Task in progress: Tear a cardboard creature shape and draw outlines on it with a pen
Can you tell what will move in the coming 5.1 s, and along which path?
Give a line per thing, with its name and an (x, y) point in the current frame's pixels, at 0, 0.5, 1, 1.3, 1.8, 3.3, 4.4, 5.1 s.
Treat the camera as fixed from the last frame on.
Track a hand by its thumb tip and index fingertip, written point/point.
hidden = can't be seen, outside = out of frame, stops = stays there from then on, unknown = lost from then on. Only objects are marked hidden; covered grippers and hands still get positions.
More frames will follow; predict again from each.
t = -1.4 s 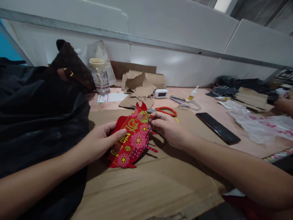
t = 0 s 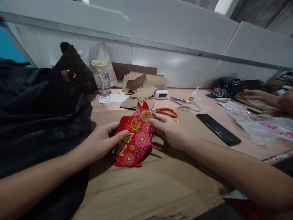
red and black creature-shaped cutout: (134, 137) (135, 145) (143, 142) (141, 144) (140, 147) (135, 139) (137, 134) (136, 135)
scissors with red and yellow handles: (159, 112) (159, 112) (159, 112) (159, 112) (159, 112) (181, 117) (183, 117) (183, 117)
left hand: (134, 132)/(134, 128) (119, 113)/(123, 118) (133, 178)/(144, 150) (131, 160)/(138, 144) (130, 155)/(139, 145) (123, 135)/(130, 125) (127, 128)/(124, 131) (128, 129)/(125, 133)
right hand: (145, 121)/(145, 124) (139, 167)/(133, 146) (151, 137)/(142, 124) (146, 140)/(143, 130) (140, 138)/(137, 128) (173, 112)/(174, 112) (148, 119)/(154, 121) (146, 124)/(149, 128)

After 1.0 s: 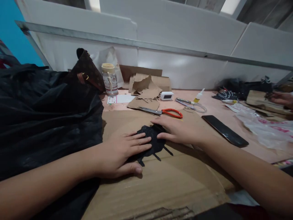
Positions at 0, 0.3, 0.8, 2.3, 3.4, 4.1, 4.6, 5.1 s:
red and black creature-shaped cutout: (150, 141) (148, 143) (147, 145) (142, 137) (144, 133) (144, 134) (142, 137) (140, 139)
scissors with red and yellow handles: (163, 112) (163, 112) (163, 112) (185, 118) (188, 118) stops
left hand: (142, 173)/(151, 148) (139, 157)/(145, 142) (138, 152)/(146, 143) (131, 133)/(138, 125) (135, 127)/(131, 130) (136, 128)/(133, 132) stops
right hand: (157, 136)/(149, 124) (153, 139)/(149, 130) (147, 137)/(144, 128) (178, 113)/(179, 113) (155, 119)/(161, 121) (153, 124)/(155, 128) (152, 127)/(151, 128) (151, 127)/(153, 131)

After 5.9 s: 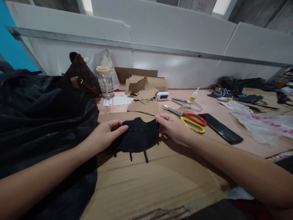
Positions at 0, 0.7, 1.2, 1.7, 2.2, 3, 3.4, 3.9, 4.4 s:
red and black creature-shaped cutout: (136, 136) (135, 130) (141, 134) (139, 136) (138, 136) (135, 136) stops
left hand: (131, 127)/(127, 132) (130, 126)/(127, 122) (139, 151)/(145, 141) (136, 146)/(139, 141) (132, 142)/(137, 139) (132, 142)/(131, 135) (132, 142)/(130, 137) (127, 141)/(126, 141) (125, 142)/(126, 141)
right hand: (152, 117)/(155, 126) (148, 127)/(152, 131) (148, 130)/(152, 141) (151, 132)/(148, 134) (149, 142)/(144, 143) (145, 147)/(136, 137) (147, 148)/(146, 148) (145, 147)/(140, 137) (144, 155)/(138, 141)

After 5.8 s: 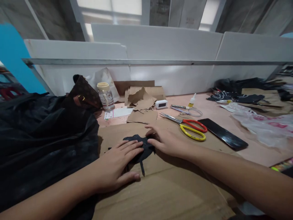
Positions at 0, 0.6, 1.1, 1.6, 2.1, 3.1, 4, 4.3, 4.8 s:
red and black creature-shaped cutout: (139, 148) (135, 144) (137, 144) (136, 140) (135, 140) (136, 141) (137, 140) (140, 138) (124, 129)
left hand: (139, 178)/(143, 149) (140, 179)/(144, 149) (127, 140)/(123, 142) (129, 141)/(120, 145) (128, 141)/(121, 144) (129, 141)/(122, 145) (128, 139)/(123, 143) unknown
right hand: (148, 139)/(144, 127) (146, 137)/(146, 132) (149, 131)/(149, 127) (147, 141)/(149, 140) (148, 141)/(149, 141) (150, 142)/(150, 141) (150, 140)/(149, 139) (151, 140)/(150, 137) (151, 135)/(148, 127)

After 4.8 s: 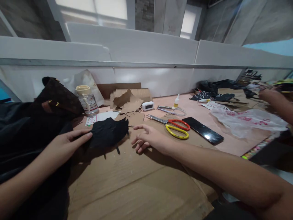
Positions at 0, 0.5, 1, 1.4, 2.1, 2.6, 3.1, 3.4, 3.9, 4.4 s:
red and black creature-shaped cutout: (106, 134) (95, 132) (93, 131) (93, 136) stops
green printed cardboard piece with brown back: (132, 119) (132, 119) (128, 120) (131, 101) (115, 131) (119, 153) (129, 196) (131, 202) (123, 218) outside
left hand: (94, 135)/(92, 134) (102, 149)/(106, 142) (103, 149)/(109, 142) (103, 148)/(109, 142) (99, 140)/(101, 146) (92, 138)/(98, 134) (112, 159)/(118, 157) (115, 161)/(118, 163) (115, 161)/(115, 169) (115, 161)/(115, 170)
right hand: (135, 138)/(133, 130) (136, 129)/(134, 127) (133, 130)/(137, 125) (146, 106)/(145, 107) (127, 134)/(128, 135) (129, 142)/(126, 139) (125, 147)/(124, 143) (123, 149)/(123, 153) (125, 158)/(124, 164) (124, 180)/(128, 188)

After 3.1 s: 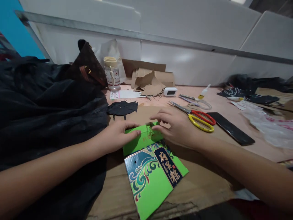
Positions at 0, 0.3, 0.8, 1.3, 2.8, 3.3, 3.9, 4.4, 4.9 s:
green printed cardboard piece with brown back: (151, 165) (153, 169) (147, 178) (136, 184) (135, 166) (136, 172) stops
left hand: (142, 132)/(143, 132) (144, 134)/(144, 137) (144, 134)/(140, 141) (144, 134)/(141, 141) (137, 126)/(135, 131) (148, 142)/(144, 140) (148, 138)/(147, 138) (147, 133)/(141, 145) (151, 145)/(152, 144)
right hand: (154, 124)/(152, 120) (151, 126)/(150, 129) (152, 134)/(150, 139) (153, 151)/(155, 158) (153, 146)/(141, 134) (152, 136)/(149, 130) (155, 133)/(153, 134) (157, 131)/(154, 134) (154, 135)/(154, 139)

